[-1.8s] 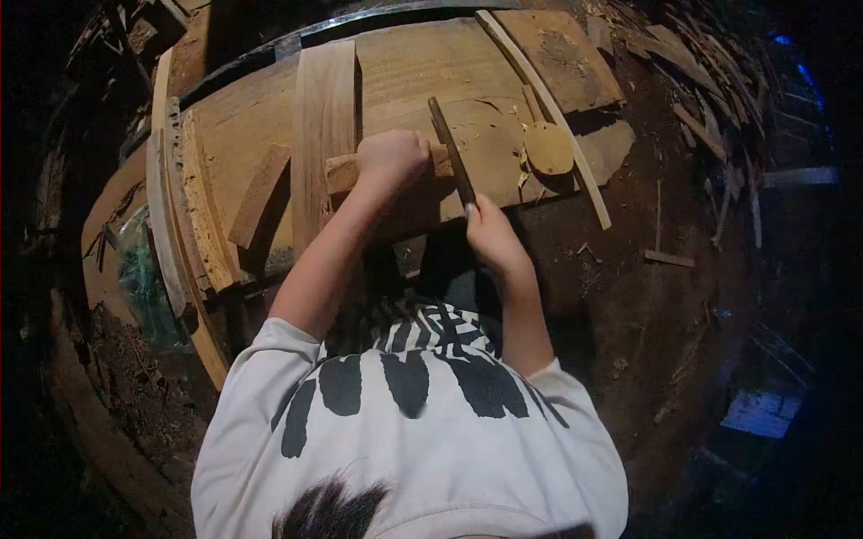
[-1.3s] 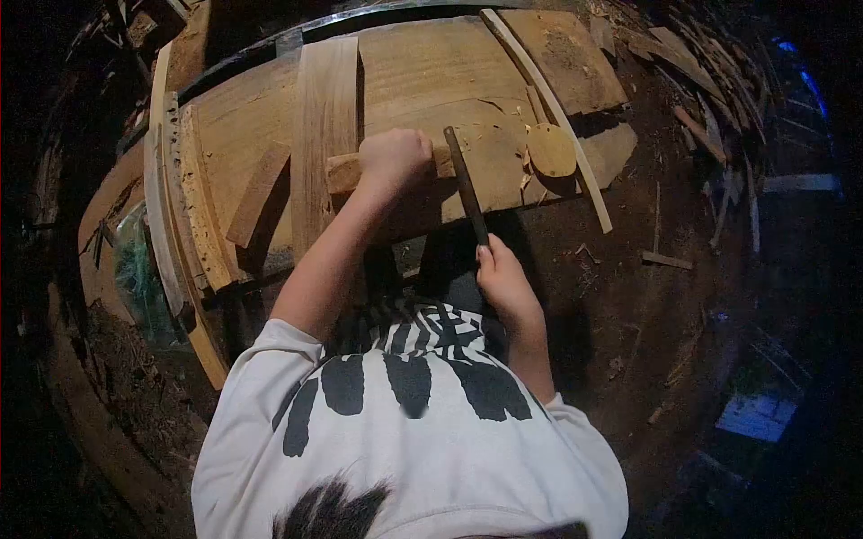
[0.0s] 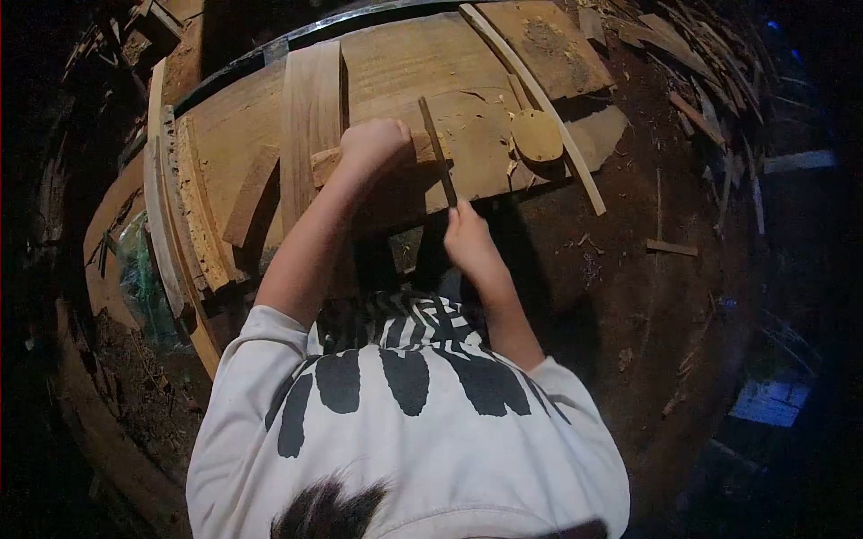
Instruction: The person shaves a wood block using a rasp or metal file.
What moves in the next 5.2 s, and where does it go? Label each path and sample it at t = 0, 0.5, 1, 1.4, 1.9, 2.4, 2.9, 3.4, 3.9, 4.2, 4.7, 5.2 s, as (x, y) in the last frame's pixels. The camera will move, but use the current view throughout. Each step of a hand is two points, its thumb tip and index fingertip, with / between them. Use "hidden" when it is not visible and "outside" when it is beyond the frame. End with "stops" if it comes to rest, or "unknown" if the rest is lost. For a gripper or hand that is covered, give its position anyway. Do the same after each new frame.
long dark metal file: (438, 151) (442, 155) (441, 154) (450, 183) (450, 184) (444, 170) (433, 138) (435, 147) (436, 149) (448, 181) (430, 135) (437, 150)
left hand: (401, 130)/(390, 140) (397, 144)/(391, 144) (396, 147)/(394, 145) (400, 132)/(389, 141) (402, 131)/(392, 140) (398, 127)/(392, 138) (403, 123)/(394, 138) (403, 123)/(393, 143) (398, 133)/(397, 137) (403, 130)/(397, 142) stops
right hand: (453, 208)/(455, 203) (457, 213)/(458, 210) (459, 215)/(461, 208) (465, 246)/(466, 242) (465, 250)/(466, 247) (461, 230)/(462, 227) (451, 193)/(451, 193) (455, 203)/(456, 203) (456, 206)/(456, 202) (469, 239)/(470, 237) (450, 191)/(450, 193) (458, 210)/(460, 208)

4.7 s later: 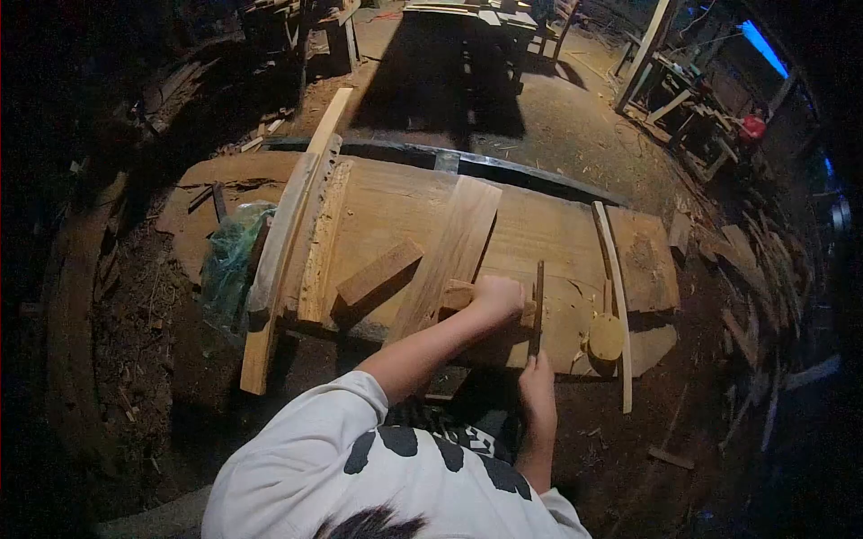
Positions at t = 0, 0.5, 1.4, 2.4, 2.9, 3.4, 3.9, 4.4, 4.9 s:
long dark metal file: (538, 309) (538, 322) (539, 319) (525, 308) (517, 302) (417, 240) (433, 242) (408, 226) (419, 238)
rough-ended wood block: (489, 303) (489, 303) (488, 303) (490, 301) (443, 329) (363, 342) (381, 332) (377, 334) (391, 348)
left hand: (524, 289)/(508, 300) (525, 293)/(510, 301) (524, 289)/(507, 298) (518, 290)/(508, 294) (459, 306)/(458, 316) (361, 316)/(373, 313) (395, 310)/(389, 298) (384, 302)/(394, 299) (405, 317)/(416, 316)
right hand: (533, 357)/(530, 357) (532, 373)/(532, 371) (541, 370)/(539, 369) (545, 421)/(546, 420) (502, 361)/(502, 358) (406, 300)/(400, 298) (401, 292)/(407, 289) (395, 289)/(405, 277) (414, 300)/(425, 294)

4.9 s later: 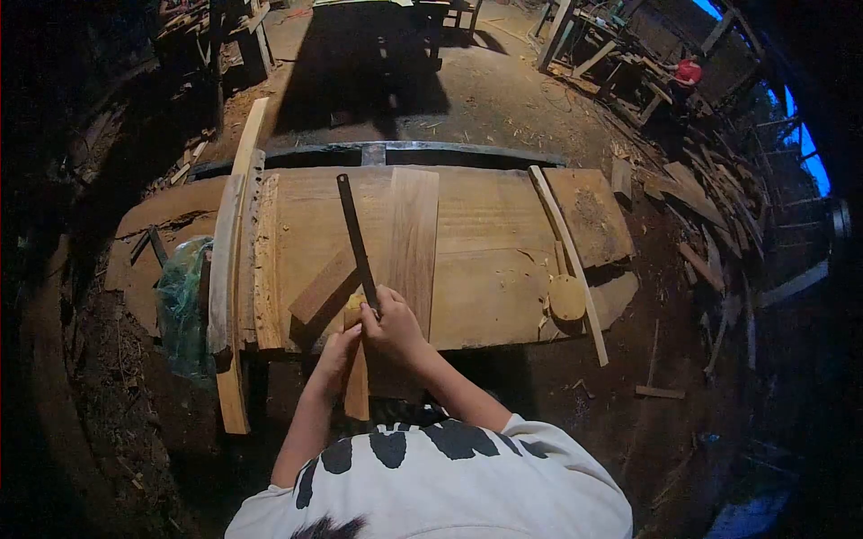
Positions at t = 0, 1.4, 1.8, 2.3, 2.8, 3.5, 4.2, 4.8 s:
long dark metal file: (357, 243) (400, 269) (331, 276) (337, 274) (284, 254) hidden hidden hidden
rough-ended wood block: (356, 358) (354, 349) (352, 353) (356, 354) (303, 337) (253, 293) (250, 284) (250, 280)
left hand: (361, 324)/(372, 320) (346, 323)/(372, 316) (351, 331)/(371, 329) (354, 324)/(357, 316) (303, 307)/(304, 298) (260, 263)/(232, 264) (262, 263)/(236, 263) unknown
right hand: (366, 307)/(376, 298) (408, 333)/(411, 326) (377, 364)/(374, 352) (388, 359)/(380, 357) (395, 362)/(384, 337) stops

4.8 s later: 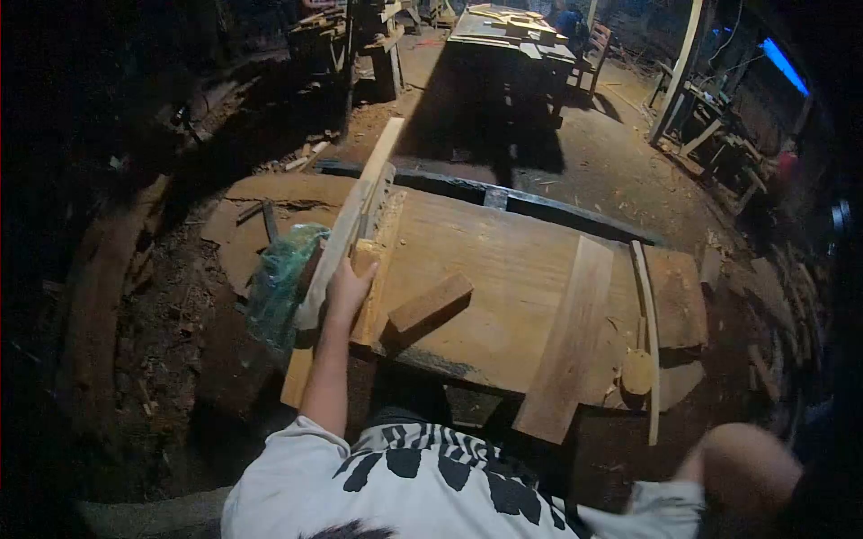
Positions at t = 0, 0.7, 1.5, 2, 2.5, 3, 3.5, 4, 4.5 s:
brown rectangular sanding block: (430, 303) (430, 303) (430, 303) (430, 303) (430, 303) (430, 303) (432, 306) (453, 318) (512, 370)
wide flat wooden plank: (570, 340) (570, 340) (570, 340) (570, 340) (570, 340) (578, 329) (572, 334) (563, 331) (538, 323)

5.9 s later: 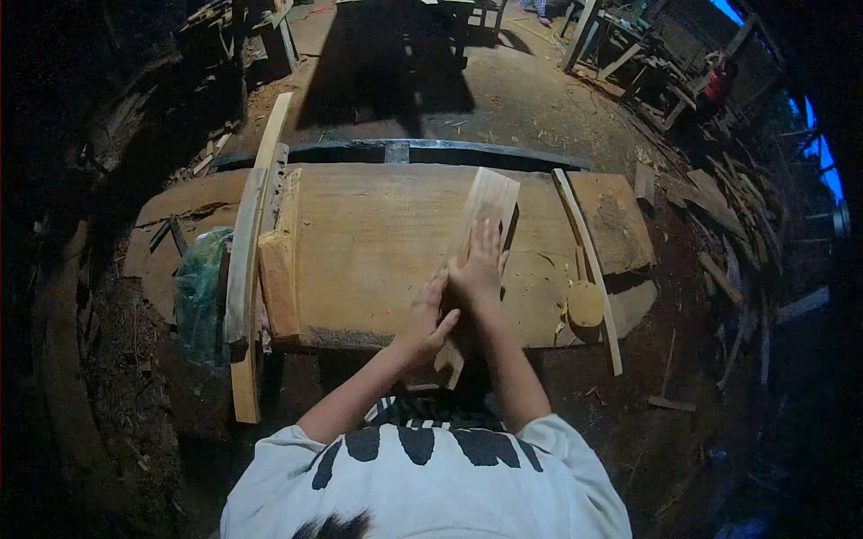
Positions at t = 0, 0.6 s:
brown rectangular sanding block: (475, 269) (449, 285)
wide flat wooden plank: (467, 276) (445, 305)
left hand: (458, 317)/(447, 276) (442, 370)/(418, 333)
right hand: (453, 261)/(477, 225) (432, 316)/(443, 268)

